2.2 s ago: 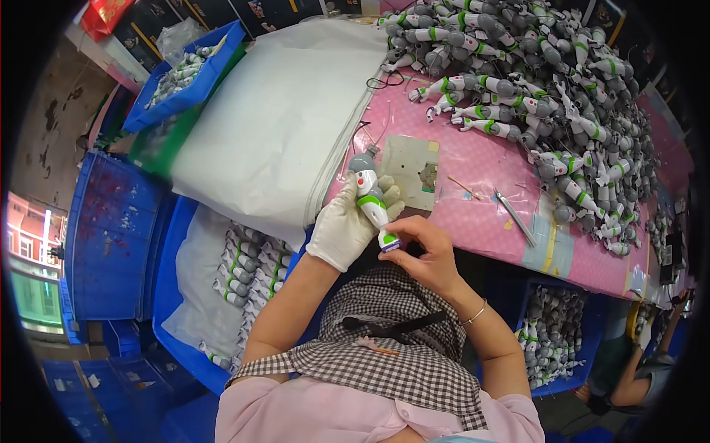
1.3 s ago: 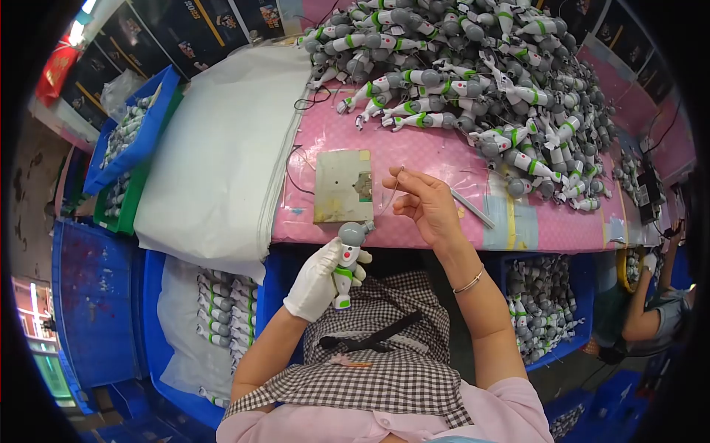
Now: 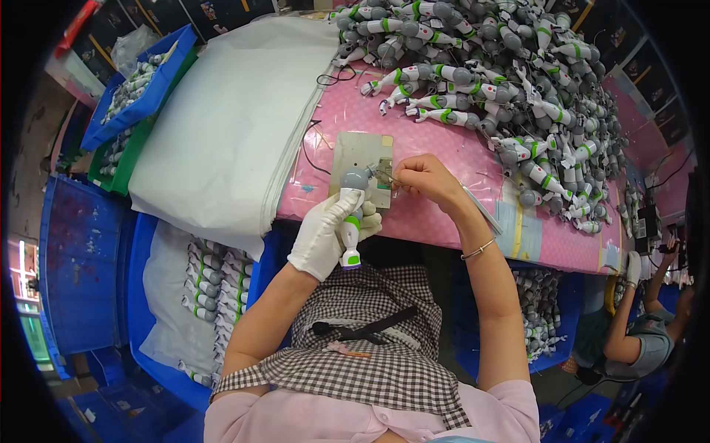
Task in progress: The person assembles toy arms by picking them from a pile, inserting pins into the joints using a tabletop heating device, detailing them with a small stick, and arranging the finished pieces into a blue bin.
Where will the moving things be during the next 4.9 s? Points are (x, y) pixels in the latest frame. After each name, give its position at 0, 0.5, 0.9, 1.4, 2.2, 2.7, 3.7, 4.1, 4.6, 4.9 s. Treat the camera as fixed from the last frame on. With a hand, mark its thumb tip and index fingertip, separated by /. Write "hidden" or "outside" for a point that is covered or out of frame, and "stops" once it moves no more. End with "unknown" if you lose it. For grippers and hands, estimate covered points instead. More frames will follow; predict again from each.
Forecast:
white and green toy arm: (352, 216) (312, 224) (217, 265) (205, 332) hidden hidden hidden hidden hidden hidden
white and green toy arm: (396, 78) (396, 78) hidden hidden (365, 118) (368, 164) (372, 242) (358, 219) (355, 218) (330, 238)
left hand: (353, 192)/(364, 196) (286, 174)/(318, 208) (171, 241)/(203, 248) (197, 342)/(198, 340) (252, 229)/(261, 217) (328, 132)/(366, 128) (388, 248)/(380, 243) (353, 191)/(371, 198) (354, 192)/(368, 195) (326, 205)/(346, 213)
right hand: (397, 176)/(395, 187) (414, 139)/(400, 136) (396, 81)/(395, 78) (373, 75)/(366, 70) (407, 140)/(397, 127) (389, 236)/(393, 194) (414, 176)/(403, 179) (399, 176)/(396, 185) (399, 179)/(395, 188) (400, 167)/(400, 164)

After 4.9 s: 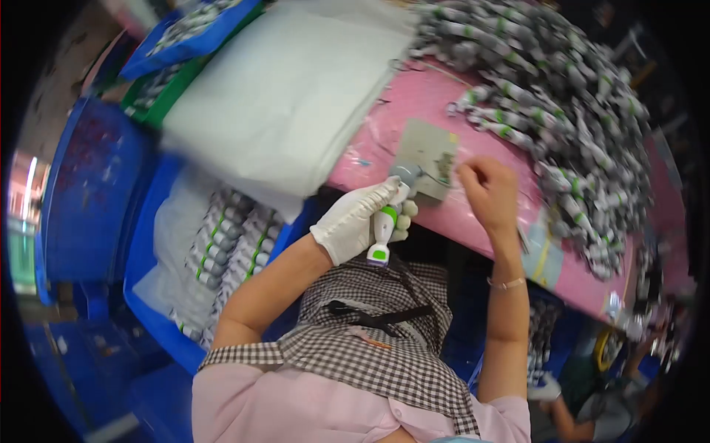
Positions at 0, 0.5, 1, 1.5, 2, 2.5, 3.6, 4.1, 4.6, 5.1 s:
white and green toy arm: (388, 215) (165, 197) (193, 165) (201, 162) hidden hidden hidden hidden hidden hidden
white and green toy arm: hidden hidden hidden hidden hidden (189, 177) (426, 164) stops
small thin stick: (472, 184) (472, 184) (472, 184) (472, 184) (472, 184) (472, 184) hidden (446, 172) (434, 175) (438, 170)
left hand: (393, 180)/(408, 194) (190, 196)/(185, 197) (207, 167)/(203, 160) (212, 164)/(212, 156) (219, 174)/(218, 167) (192, 178)/(183, 168) (412, 144)/(413, 139) (414, 151)/(412, 150) (412, 150)/(412, 153) (418, 151)/(416, 154)
right hand: (466, 165)/(465, 162) (473, 198)/(470, 195) (470, 203)/(465, 208) (461, 201)/(458, 209) (461, 204)/(460, 206) (445, 109)/(457, 107) (487, 177)/(493, 180) (442, 184)/(446, 178) (436, 184)/(441, 181) (442, 181)/(446, 181)

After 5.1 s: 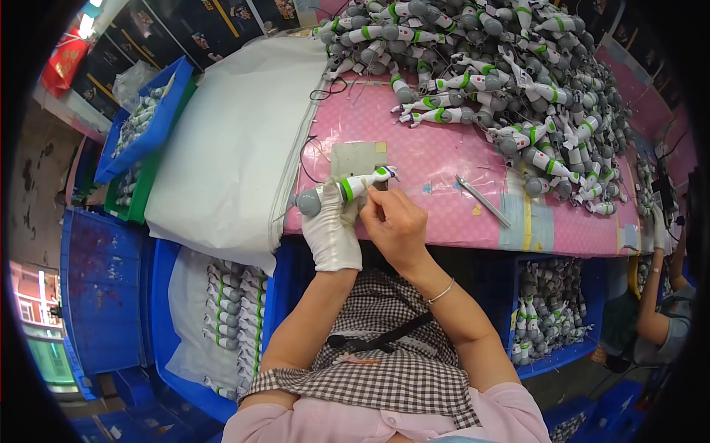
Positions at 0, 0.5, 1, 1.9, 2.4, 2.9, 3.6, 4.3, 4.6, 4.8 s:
white and green toy arm: (345, 189) (379, 220) (396, 237) (393, 236) (397, 241) (404, 245) (404, 244) (366, 234) (323, 230) (326, 227)
small thin stick: (369, 187) (424, 204) (410, 228) (415, 222) (416, 228) (419, 234) (427, 223) (462, 190) (431, 186) (415, 184)
left hand: (333, 181)/(337, 183) (378, 236)/(352, 219) (402, 262)/(384, 250) (400, 256)/(379, 246) (402, 264)/(395, 260) (398, 281)/(409, 275) (397, 275)/(410, 268) (354, 236)/(354, 203) (298, 205)/(337, 187) (290, 204)/(330, 186)
right hand: (372, 197)/(374, 197) (433, 214)/(432, 208) (422, 236)/(422, 230) (423, 230)/(423, 226) (425, 237)/(426, 233) (428, 239)/(428, 234) (433, 227)/(433, 226) (466, 197)/(463, 197) (437, 191)/(434, 192) (422, 187)/(423, 186)

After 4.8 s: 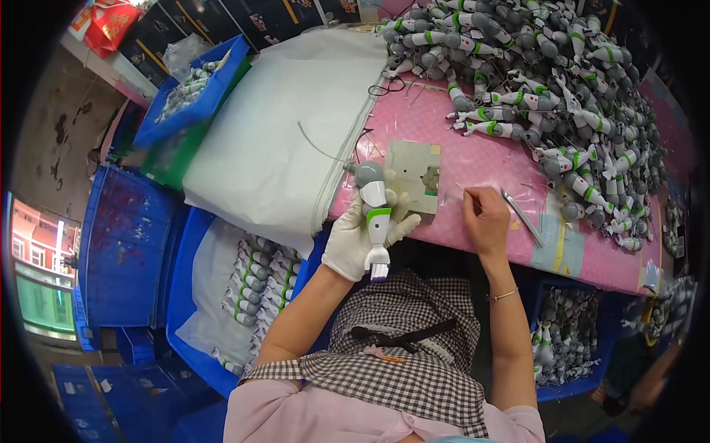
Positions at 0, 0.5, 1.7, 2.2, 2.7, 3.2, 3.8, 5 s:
white and green toy arm: (376, 217) (353, 201) (404, 226) (401, 224) (357, 224) (214, 295) (212, 335) (198, 339)
left hand: (344, 190)/(386, 178) (318, 164)/(372, 152) (406, 194)/(421, 205) (403, 191)/(420, 201) (349, 195)/(364, 194) (225, 295)/(225, 293) (223, 335)/(226, 336) (237, 306)/(234, 313)
right hand: (469, 194)/(471, 193) (470, 193)/(471, 186) (444, 184)/(442, 191) (442, 185)/(440, 196) (447, 203)/(445, 181) (280, 278)/(277, 257) (380, 218)/(373, 209) (468, 187)/(466, 174)

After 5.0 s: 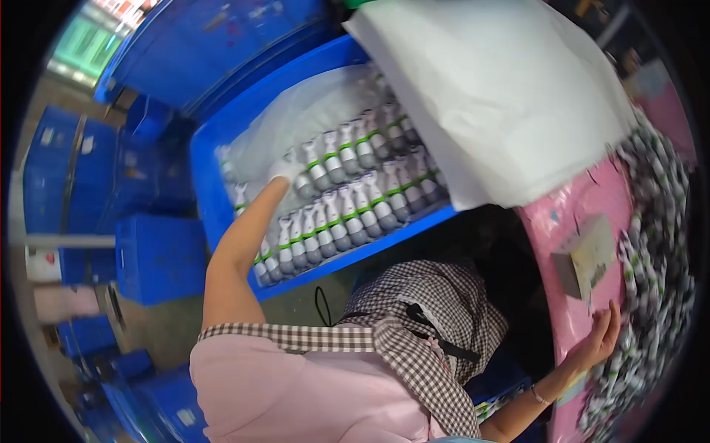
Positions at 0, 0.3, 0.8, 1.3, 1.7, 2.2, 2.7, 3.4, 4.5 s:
white and green toy arm: (229, 165) (249, 177) (617, 297) (604, 298) (603, 297) (602, 293) (275, 162) hidden hidden
white and green toy arm: (636, 227) (636, 227) (636, 227) (636, 227) (636, 227) hidden hidden (636, 223) (616, 279)
small thin stick: hidden (588, 297) (588, 297) (578, 273) (573, 281) hidden hidden (587, 302) (587, 302)
left hand: (304, 164)/(290, 167) (253, 146)/(255, 147) (592, 272)/(590, 256) (580, 288)/(583, 274) (579, 289)/(583, 275) (580, 291)/(584, 279) (277, 142)/(271, 151) (310, 150)/(303, 133) (633, 256)/(631, 265)
right hand: (608, 310)/(613, 299) (609, 333)/(612, 327) (603, 316)/(605, 317) (588, 299)/(597, 297) (585, 301)/(593, 300) (586, 304)/(589, 304) (595, 297)/(603, 291) (633, 228)/(641, 231) (592, 335)/(608, 306)

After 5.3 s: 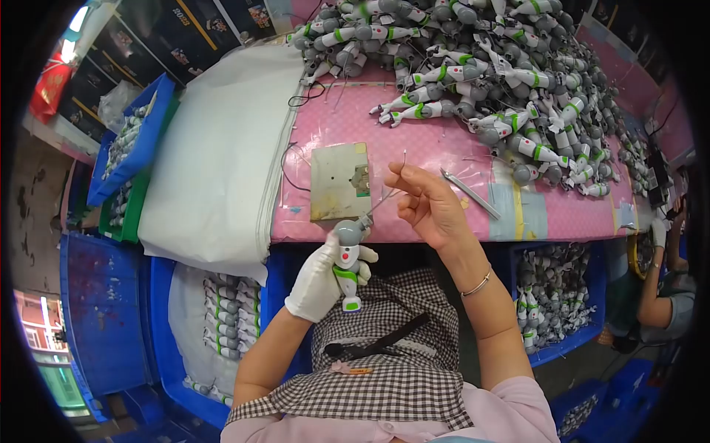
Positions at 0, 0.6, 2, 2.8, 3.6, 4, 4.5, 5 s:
white and green toy arm: (348, 266) (337, 233) (181, 274) hidden hidden hidden hidden hidden
white and green toy arm: (414, 97) (414, 97) hidden (399, 85) (348, 201) (325, 225) (350, 259) (340, 236)
left hand: (326, 230)/(363, 236) (328, 205)/(349, 208) (188, 274)/(189, 272) (287, 227)/(298, 210) (318, 178)/(348, 165) (304, 202)/(331, 188) (326, 232)/(361, 238) (349, 228)/(351, 221)
right hand: (412, 169)/(394, 165) (376, 179)/(376, 189) (471, 157)/(471, 151) (411, 97)/(417, 85) (372, 264)/(363, 239) (369, 239)/(358, 219) (411, 159)/(397, 157) (378, 184)/(378, 188)

